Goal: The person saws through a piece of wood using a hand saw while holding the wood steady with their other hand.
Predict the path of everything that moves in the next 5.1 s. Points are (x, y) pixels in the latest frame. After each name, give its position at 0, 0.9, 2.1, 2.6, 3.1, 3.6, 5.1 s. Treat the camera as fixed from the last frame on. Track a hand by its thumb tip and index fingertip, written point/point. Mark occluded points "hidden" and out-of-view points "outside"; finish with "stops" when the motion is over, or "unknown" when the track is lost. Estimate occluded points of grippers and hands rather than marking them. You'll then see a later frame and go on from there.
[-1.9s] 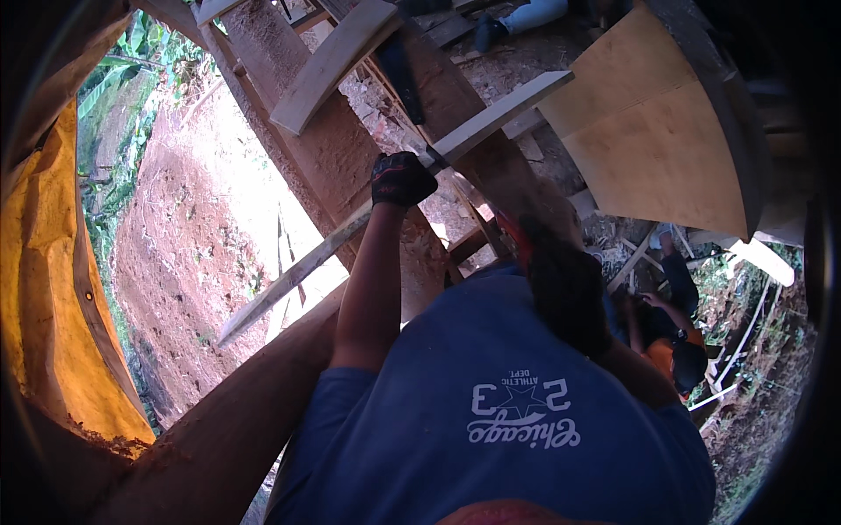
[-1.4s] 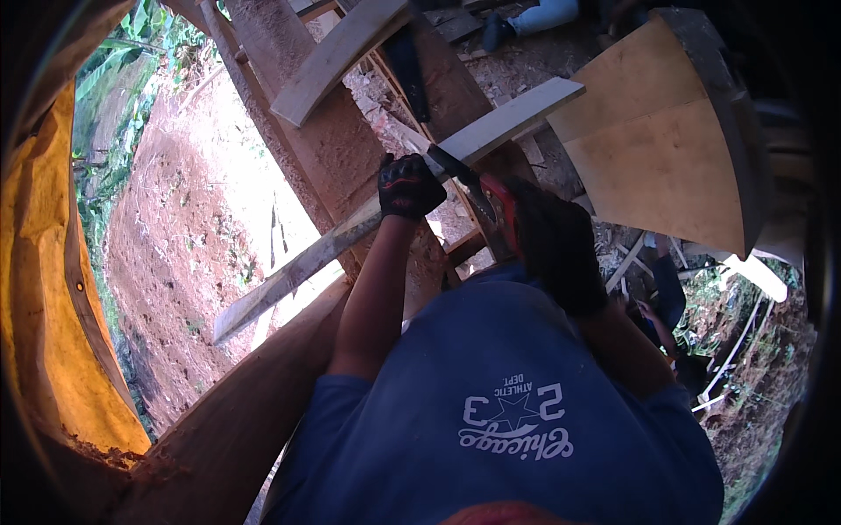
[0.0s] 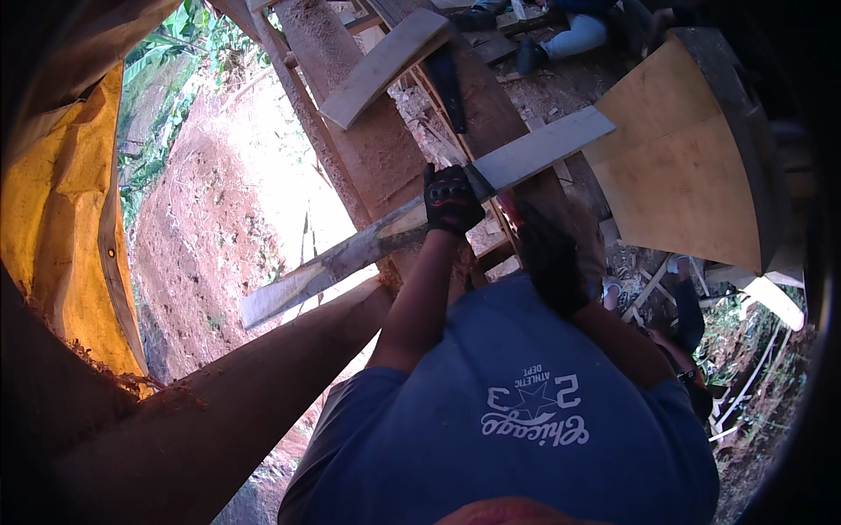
hand saw with red handle: (499, 199) (515, 215) (498, 180) (502, 194) (512, 197) (517, 215) (514, 203)
long wooden plank with bark patches: (420, 215) (420, 208) (422, 189) (427, 191) (431, 203) (428, 198) (417, 191)
left hand: (470, 196)/(467, 181) (469, 194)/(461, 181) (455, 177)/(446, 167) (457, 177)/(451, 174) (460, 183)/(453, 173) (459, 183)/(454, 174) (454, 181)/(431, 172)
right hand: (524, 238)/(521, 219) (556, 272)/(558, 252) (511, 209)/(512, 200) (514, 230)/(515, 215) (523, 218)/(525, 209) (536, 260)/(534, 239) (527, 226)/(519, 202)

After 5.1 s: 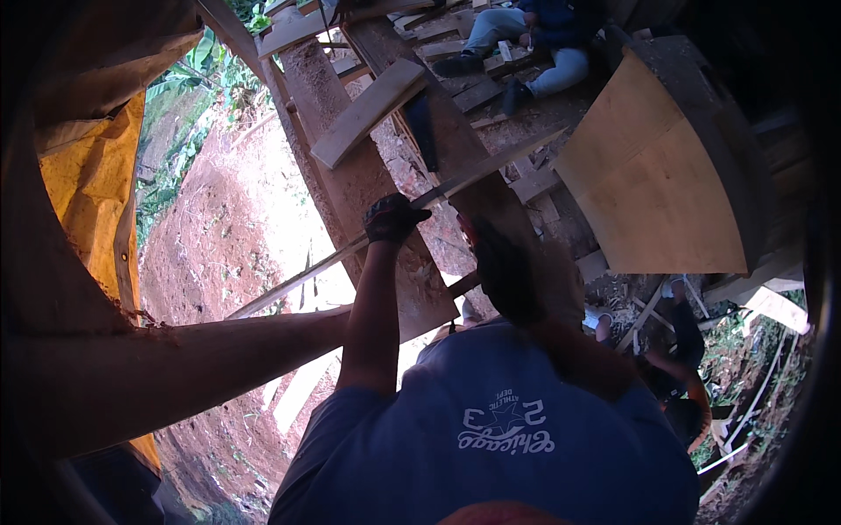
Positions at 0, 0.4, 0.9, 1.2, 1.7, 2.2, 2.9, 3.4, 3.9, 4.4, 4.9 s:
hand saw with red handle: (463, 226) (431, 201) (435, 205) (432, 216) (420, 187) (430, 185) (429, 185) (433, 189) (433, 190) (450, 198) (433, 190)
long wooden plank with bark patches: (392, 226) (390, 216) (395, 213) (393, 226) (395, 213) (396, 209) (399, 202) (403, 208) (402, 219) (403, 222) (403, 226)
left hand: (425, 215)/(405, 208) (414, 199)/(394, 206) (407, 200)/(392, 196) (407, 205)/(402, 202) (417, 223)/(391, 189) (418, 224)/(384, 190) (417, 223)/(382, 189) (424, 223)/(391, 190) (433, 207)/(407, 184) (424, 207)/(412, 192) (428, 209)/(413, 192)
right hand: (476, 246)/(466, 225) (442, 227)/(439, 205) (451, 231)/(447, 220) (447, 244)/(444, 224) (436, 221)/(431, 207) (455, 219)/(443, 199) (458, 224)/(447, 202) (460, 223)/(448, 207) (442, 218)/(437, 184) (476, 227)/(468, 195) (449, 215)/(442, 183)

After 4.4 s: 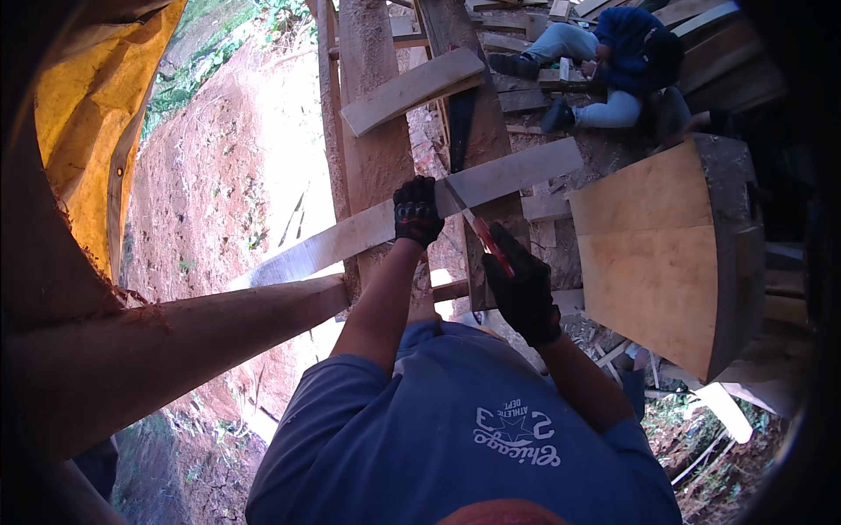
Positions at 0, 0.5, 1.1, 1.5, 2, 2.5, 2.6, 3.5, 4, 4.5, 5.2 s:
hand saw with red handle: (473, 223) (459, 207) (451, 208) (440, 186) (440, 157) (461, 211) (464, 221) (478, 247) (473, 221) (466, 212) (470, 213)
long wooden plank with bark patches: (414, 213) (413, 216) (418, 213) (412, 218) (409, 214) (407, 225) (408, 224) (423, 223) (420, 238) (416, 236) (411, 227)
left hand: (439, 205)/(433, 186) (443, 209)/(434, 187) (441, 211)/(434, 184) (439, 212)/(431, 187) (441, 202)/(436, 181) (452, 229)/(438, 202) (452, 231)/(440, 203) (431, 228)/(432, 217) (441, 237)/(442, 223) (444, 234)/(443, 214) (445, 229)/(438, 197)
right hand: (487, 260)/(491, 227) (466, 238)/(470, 203) (458, 253)/(469, 224) (439, 235)/(444, 214) (436, 179)/(441, 171) (467, 244)/(479, 212) (467, 257)/(480, 224) (485, 283)/(493, 249) (487, 261)/(495, 243) (482, 232)/(484, 211) (491, 241)/(496, 214)

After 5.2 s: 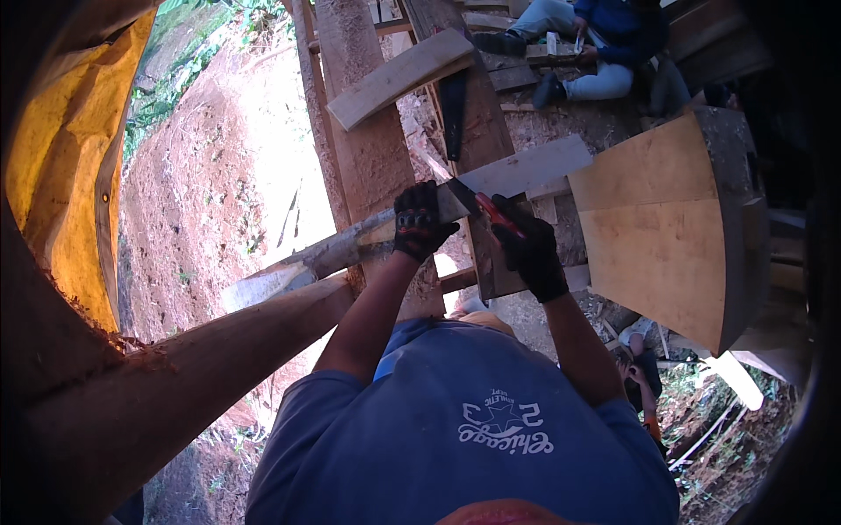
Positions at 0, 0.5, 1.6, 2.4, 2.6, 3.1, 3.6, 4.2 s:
hand saw with red handle: (470, 199) (465, 195) (469, 203) (439, 141) (437, 139) (452, 196) (454, 187) (442, 126)
right hand: (496, 227)/(498, 198) (487, 227)/(491, 199) (484, 232)/(488, 204) (440, 161)/(441, 156) (447, 161)/(442, 151) (462, 229)/(467, 202) (468, 216)/(467, 196) (465, 122)/(466, 112)

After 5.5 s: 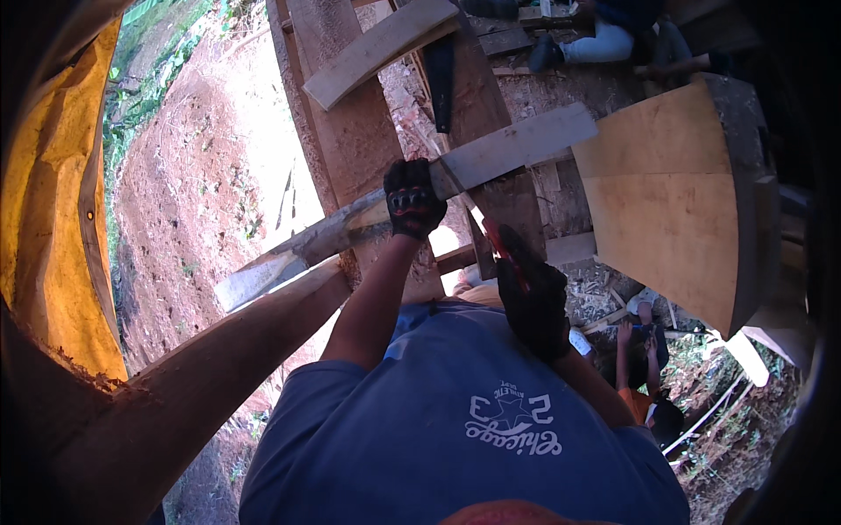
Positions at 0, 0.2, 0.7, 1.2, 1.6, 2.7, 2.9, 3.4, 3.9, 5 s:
hand saw with red handle: (477, 214) (473, 199) (432, 151) (433, 121) (437, 151) (506, 268) (507, 259) (488, 232) (454, 176) (430, 146)
long wooden plank with bark patches: (401, 197) (404, 206) (412, 215) (400, 201) (400, 198) (397, 183) (398, 186) (398, 193) (405, 205) (335, 230)
right hand: (506, 261)/(507, 229) (501, 243)/(502, 213) (457, 169)/(455, 150) (439, 138)/(435, 128) (452, 166)/(445, 148) (551, 339)/(549, 312) (550, 332)/(548, 303) (531, 282)/(525, 251) (479, 194)/(471, 175) (465, 158)/(462, 140)

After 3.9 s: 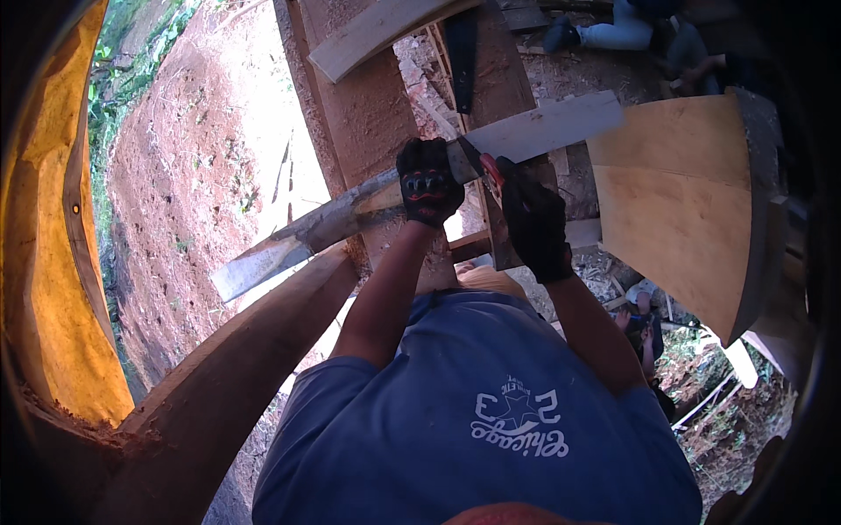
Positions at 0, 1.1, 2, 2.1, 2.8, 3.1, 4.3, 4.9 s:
hand saw with red handle: (478, 163) (449, 126) (456, 134) (457, 133) (442, 138) (427, 147) (463, 163) (459, 164)
long wooden plank with bark patches: (414, 184) (340, 209) (438, 230) (438, 227) (456, 227) stops
short pale wooden board: hidden (557, 120) (557, 120) (557, 120) (545, 98) (557, 64) (395, 11) (386, 22)
left hand: (456, 172)/(448, 148) (459, 187)/(430, 144) (570, 263)/(576, 244) (566, 267)/(573, 248) (549, 121)/(528, 74) (557, 88)/(548, 42) (392, 45)/outside (430, 54)/outside
right hand: (504, 184)/(497, 163) (485, 141)/(484, 122) (495, 124)/(482, 116) (495, 124)/(482, 117) (485, 159)/(481, 138) (468, 180)/(467, 160) (490, 177)/(487, 161) (497, 164)/(486, 153)

